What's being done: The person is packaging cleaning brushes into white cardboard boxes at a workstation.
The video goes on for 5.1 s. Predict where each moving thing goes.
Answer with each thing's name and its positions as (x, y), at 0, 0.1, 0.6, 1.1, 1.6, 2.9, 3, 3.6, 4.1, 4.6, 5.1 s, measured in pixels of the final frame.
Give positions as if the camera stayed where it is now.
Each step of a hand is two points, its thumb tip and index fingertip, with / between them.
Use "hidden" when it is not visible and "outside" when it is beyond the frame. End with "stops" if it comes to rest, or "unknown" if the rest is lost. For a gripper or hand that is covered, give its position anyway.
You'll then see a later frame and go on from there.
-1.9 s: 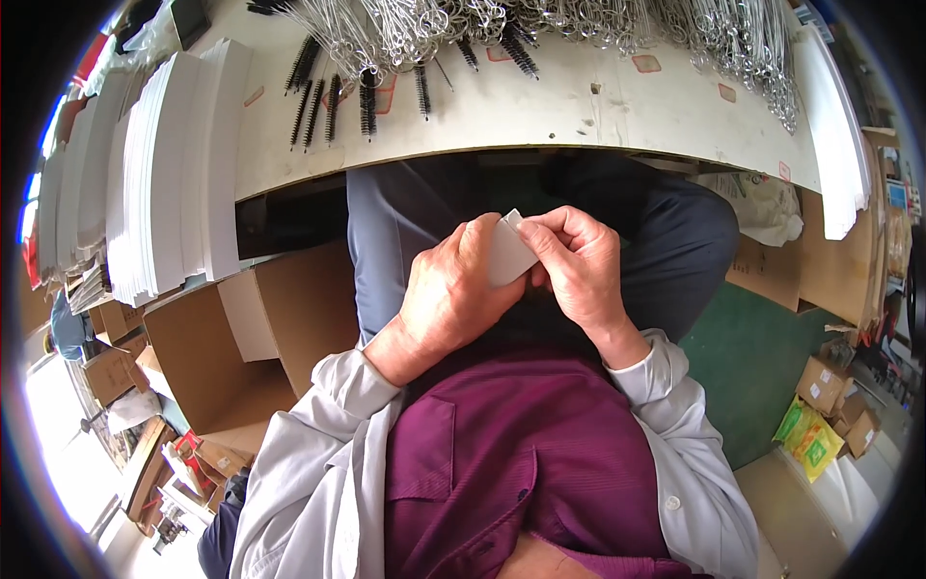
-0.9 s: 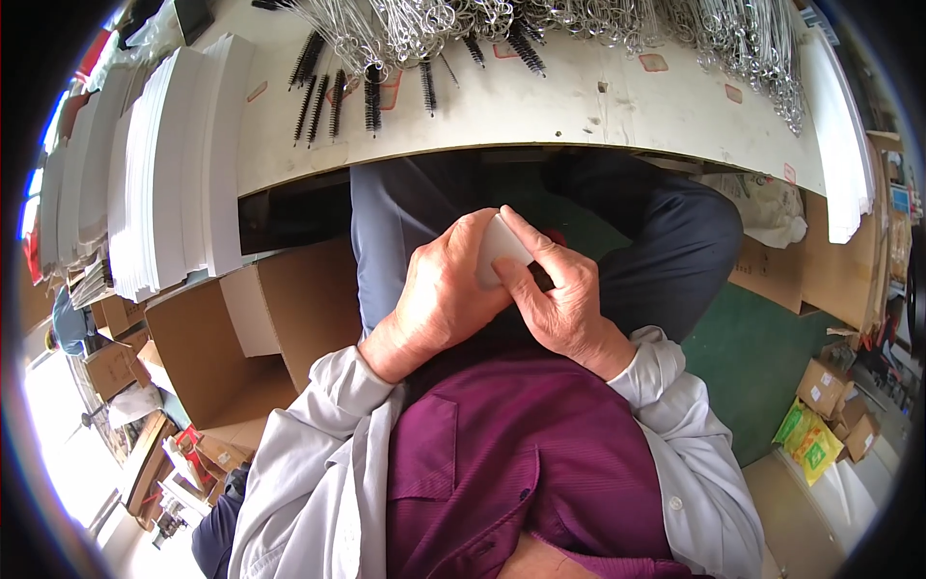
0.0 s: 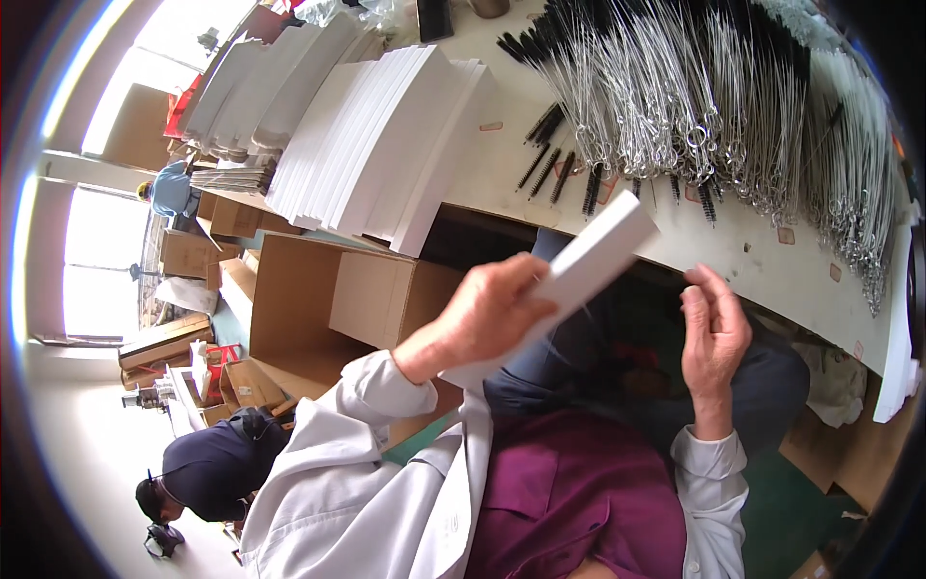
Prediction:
long white cardboard box: (553, 289) (514, 252) (394, 132) (370, 109) hidden hidden hidden hidden hidden hidden hidden
long white cardboard box: hidden hidden hidden hidden (913, 325) (909, 334) hidden (686, 280) (669, 265) (660, 273) (655, 277)
left hand: (550, 308)/(549, 279) (517, 264)/(508, 239) (408, 134)/(395, 123) (387, 135)/(367, 103) (569, 198)/(568, 182) (576, 194)/(577, 186) (580, 196)/(582, 181) (707, 328)/(756, 275) (687, 294)/(730, 254) (682, 292)/(718, 262) (675, 310)/(714, 267)
right hand: (692, 289)/(699, 267) (720, 276)/(724, 261) (733, 261)/(732, 256) (725, 264)/(725, 259) (873, 380)/(894, 373) unknown

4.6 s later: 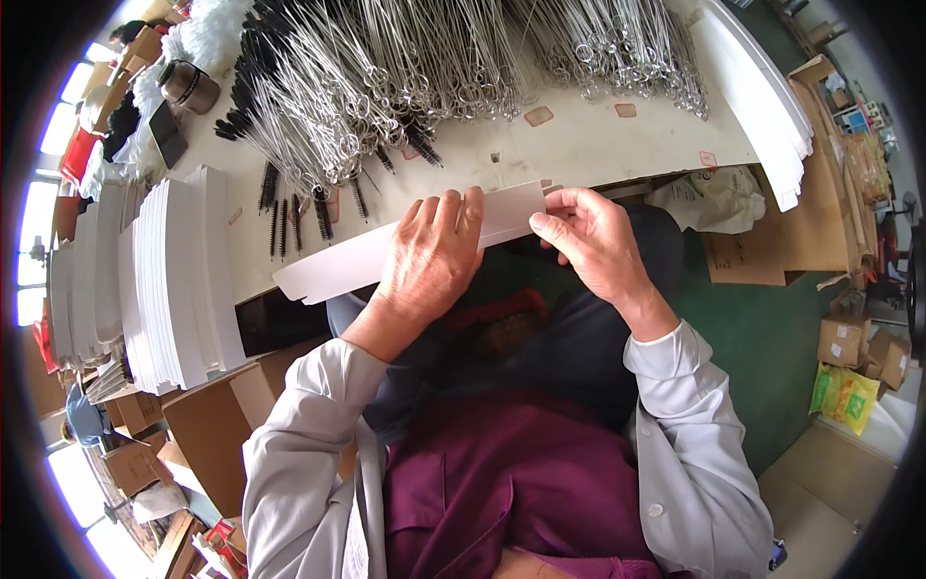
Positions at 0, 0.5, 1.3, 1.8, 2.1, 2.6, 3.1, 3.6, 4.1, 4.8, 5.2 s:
long white cardboard box: (420, 243) (418, 249) (418, 257) (426, 251) (436, 239) (457, 204) (478, 173) (488, 196) (492, 191) (490, 176) (496, 188)
left hand: (465, 239)/(474, 191) (472, 259)/(475, 198) (483, 267)/(490, 210) (496, 256)/(492, 200) (477, 259)/(471, 199) (470, 235)/(454, 172) (461, 206)/(441, 153) (468, 227)/(455, 161) (470, 228)/(457, 166) (477, 204)/(455, 168) (477, 226)/(463, 178)
right hand: (534, 219)/(541, 205) (550, 209)/(536, 222) (549, 215)/(530, 230) (528, 247)/(505, 192) (527, 246)/(509, 188) (547, 207)/(534, 156) (573, 168)/(556, 131) (574, 164)/(568, 145) (566, 213)/(552, 161) (557, 176)/(541, 140) (559, 202)/(546, 153)

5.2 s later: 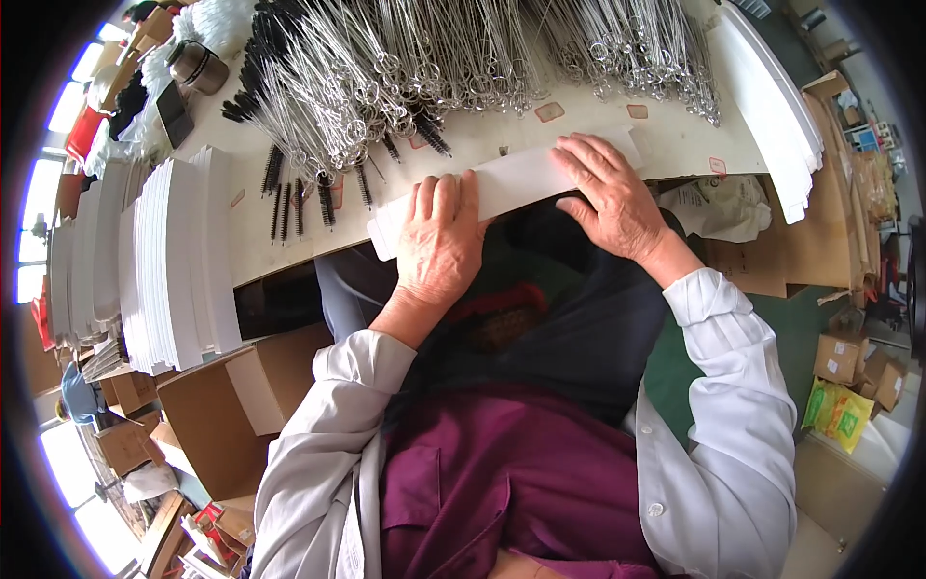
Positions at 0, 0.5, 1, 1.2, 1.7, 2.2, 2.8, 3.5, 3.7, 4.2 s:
long white cardboard box: (503, 182) (519, 180) (510, 185) (501, 203) (430, 278) (425, 287) (432, 310) (436, 319) (435, 320) (442, 318)
left hand: (482, 220)/(470, 170) (456, 224)/(471, 172) (409, 242)/(418, 193) (385, 257)/(399, 207) (465, 288)/(452, 223) (436, 304)/(421, 258) (451, 321)/(436, 267) (461, 324)/(448, 289) (463, 325)/(447, 293) (467, 324)/(434, 277)
right hand: (566, 200)/(555, 150) (580, 192)/(590, 130) (598, 183)/(613, 124) (613, 192)/(609, 145) (491, 248)/(464, 224) (485, 275)/(493, 240) (460, 307)/(458, 300) (458, 307)/(462, 289) (457, 310)/(460, 285) (455, 303)/(452, 297)

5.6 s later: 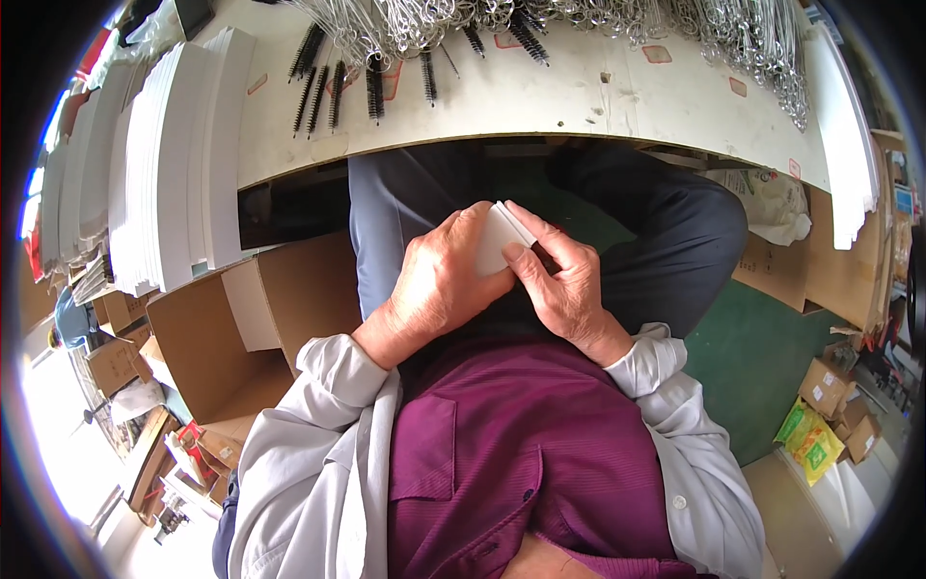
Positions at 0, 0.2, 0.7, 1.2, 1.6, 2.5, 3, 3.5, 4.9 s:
long white cardboard box: (495, 243) (491, 243) (489, 235) (286, 192) (270, 147) (243, 155) (243, 155) (243, 155) hidden
bunch of black-bristled wire brushes: hidden hidden hidden hidden hidden outside outside hidden (792, 114)
left hand: (505, 260)/(486, 206) (503, 259)/(484, 203) (505, 255)/(484, 190) (306, 125)/(266, 123) (295, 50)/(265, 60) (314, 7)/(309, 2) outside (188, 8)/(177, 13) (767, 65)/(761, 48)
right hand: (505, 247)/(508, 205) (498, 254)/(502, 205) (507, 233)/(505, 197) (584, 114)/(586, 101) (587, 98)/(588, 89) (497, 105)/(494, 93) (359, 27)/outside outside (778, 109)/(754, 92)

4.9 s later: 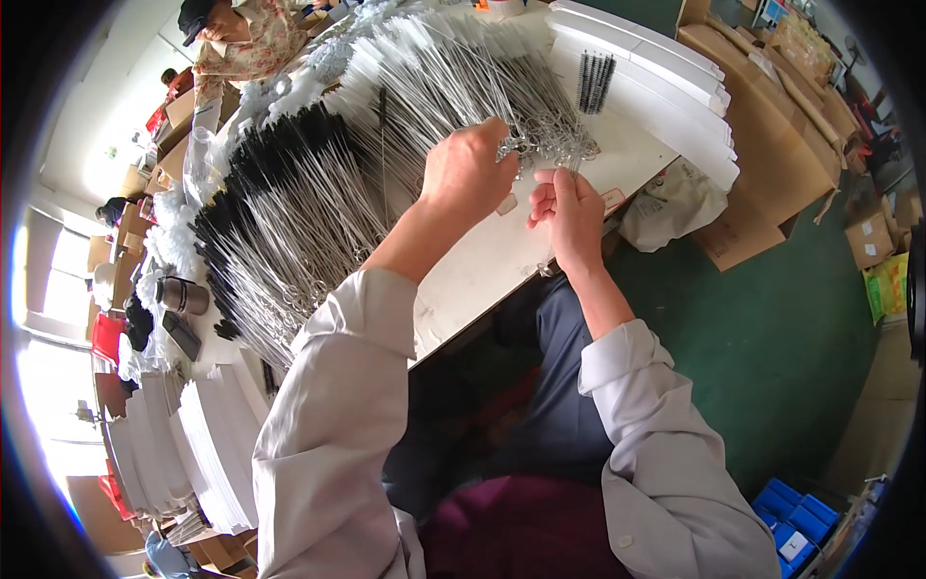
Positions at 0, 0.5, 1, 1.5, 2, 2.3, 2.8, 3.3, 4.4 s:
bunch of black-bristled wire brushes: (576, 152) (574, 152) (545, 101) (531, 80) (532, 82) (490, 219) (415, 280) (394, 308) (415, 358)
bunch of white-bristled wire brushes: (470, 101) (475, 90) (455, 68) (435, 55) (345, 139) (357, 263) (389, 333) (382, 363) (398, 367)
left hand: (510, 156)/(499, 144) (504, 135)/(499, 138) (466, 95)/(465, 99) (390, 39)/(402, 45) (180, 91)/(219, 74) (211, 187)/(246, 191) (257, 271)/(278, 282) (260, 300)/(278, 305) (310, 331)/(306, 333)
right hand: (560, 167)/(536, 177) (556, 171)/(533, 181) (536, 88)/(509, 103) (520, 73)/(499, 86) (521, 74)/(501, 86) (453, 170)/(427, 200) (431, 316)/(416, 337) (416, 342)/(400, 365) (445, 382)/(431, 376)

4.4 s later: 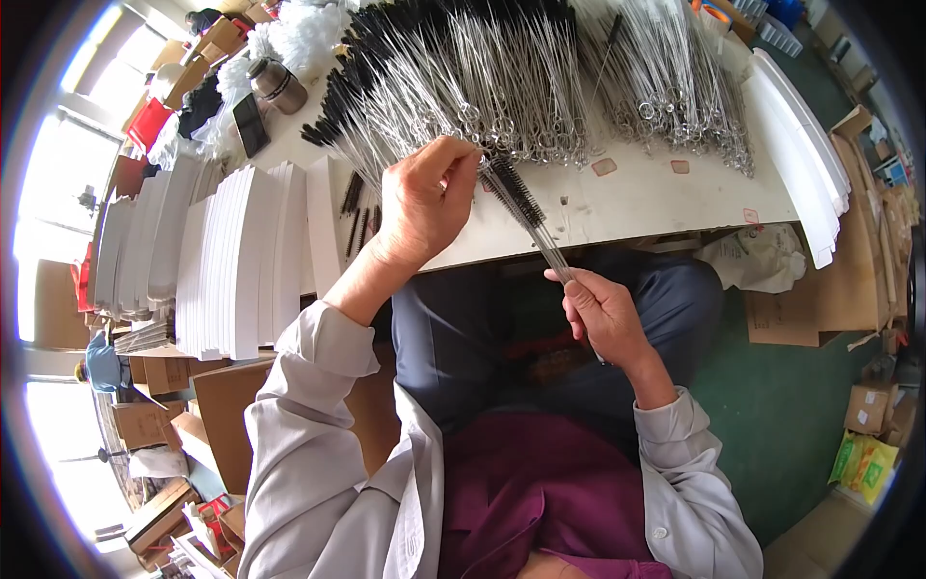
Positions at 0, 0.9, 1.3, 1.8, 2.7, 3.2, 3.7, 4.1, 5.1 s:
long white cardboard box: (323, 232) (326, 256) (321, 260) (281, 246) (301, 248) (384, 266) (448, 341) (457, 359) (463, 358)
bunch of black-bristled wire brushes: (547, 246) (557, 255) (543, 268) (483, 311) (487, 330) (511, 332) (535, 334) (556, 336) (535, 323)
bunch of white-bristled wire brushes: (541, 243) (559, 261) (544, 272) (484, 315) (488, 333) (514, 333) (541, 332) (565, 332) (538, 327)
left hand: (475, 158)/(472, 157) (361, 262)/(328, 264) (339, 288)/(323, 291) (328, 241)/(331, 219) (352, 236)/(362, 219) (454, 272)/(475, 265) (511, 358)/(525, 304) (497, 357)/(494, 319) (507, 363)/(492, 323)
right hand: (569, 283)/(549, 272) (580, 285)/(560, 298) (565, 293)/(548, 308) (525, 340)/(514, 358) (518, 346)/(514, 373) (507, 305)/(498, 313) (554, 340)/(549, 344) (573, 297)/(592, 293) (551, 306)/(544, 299)

